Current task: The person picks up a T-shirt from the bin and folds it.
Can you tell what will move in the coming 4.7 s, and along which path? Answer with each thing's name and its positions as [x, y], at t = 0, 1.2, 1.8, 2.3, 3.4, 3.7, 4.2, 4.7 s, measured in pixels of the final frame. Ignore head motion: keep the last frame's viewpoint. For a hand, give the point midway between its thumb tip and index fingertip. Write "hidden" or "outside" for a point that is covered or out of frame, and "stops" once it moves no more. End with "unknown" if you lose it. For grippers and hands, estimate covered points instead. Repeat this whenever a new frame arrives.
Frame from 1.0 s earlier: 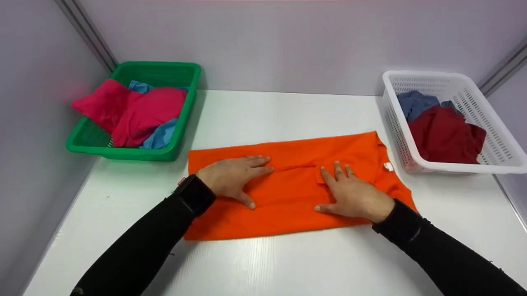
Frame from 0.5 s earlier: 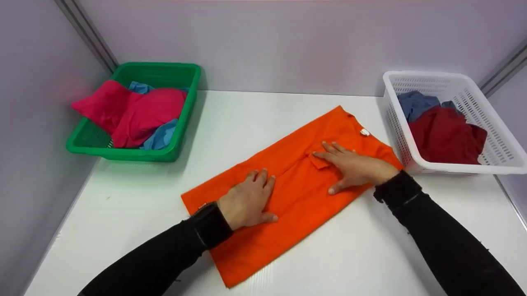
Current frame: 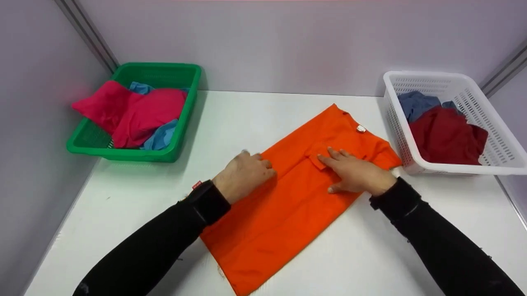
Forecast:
orange T-shirt: [296, 193] [304, 190] [305, 190] [302, 178] stops
left hand: [260, 180] [286, 204] [287, 202] [284, 188] [262, 212] [257, 225] [276, 238] [276, 226]
right hand: [321, 173] [318, 168] [311, 180] [308, 167] [336, 207] [345, 220] [324, 240] [329, 239]

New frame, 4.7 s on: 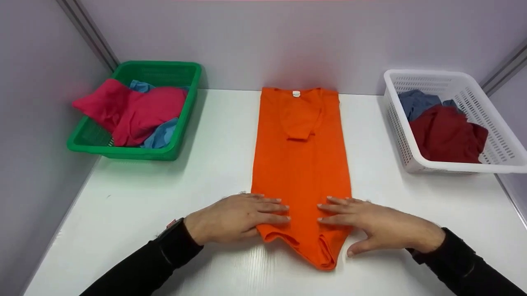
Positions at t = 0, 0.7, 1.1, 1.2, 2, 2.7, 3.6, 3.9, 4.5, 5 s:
orange T-shirt: [301, 176] [300, 173] [300, 179] [300, 176] [299, 164] [298, 162] [298, 161] [299, 152] [302, 152] [303, 169]
left hand: [276, 224] [277, 220] [270, 209] [270, 202] [269, 150] [268, 173] [267, 200] [265, 183] [265, 154] [266, 141]
right hand: [329, 237] [333, 223] [351, 215] [352, 207] [332, 156] [322, 172] [322, 200] [330, 184] [348, 157] [340, 144]

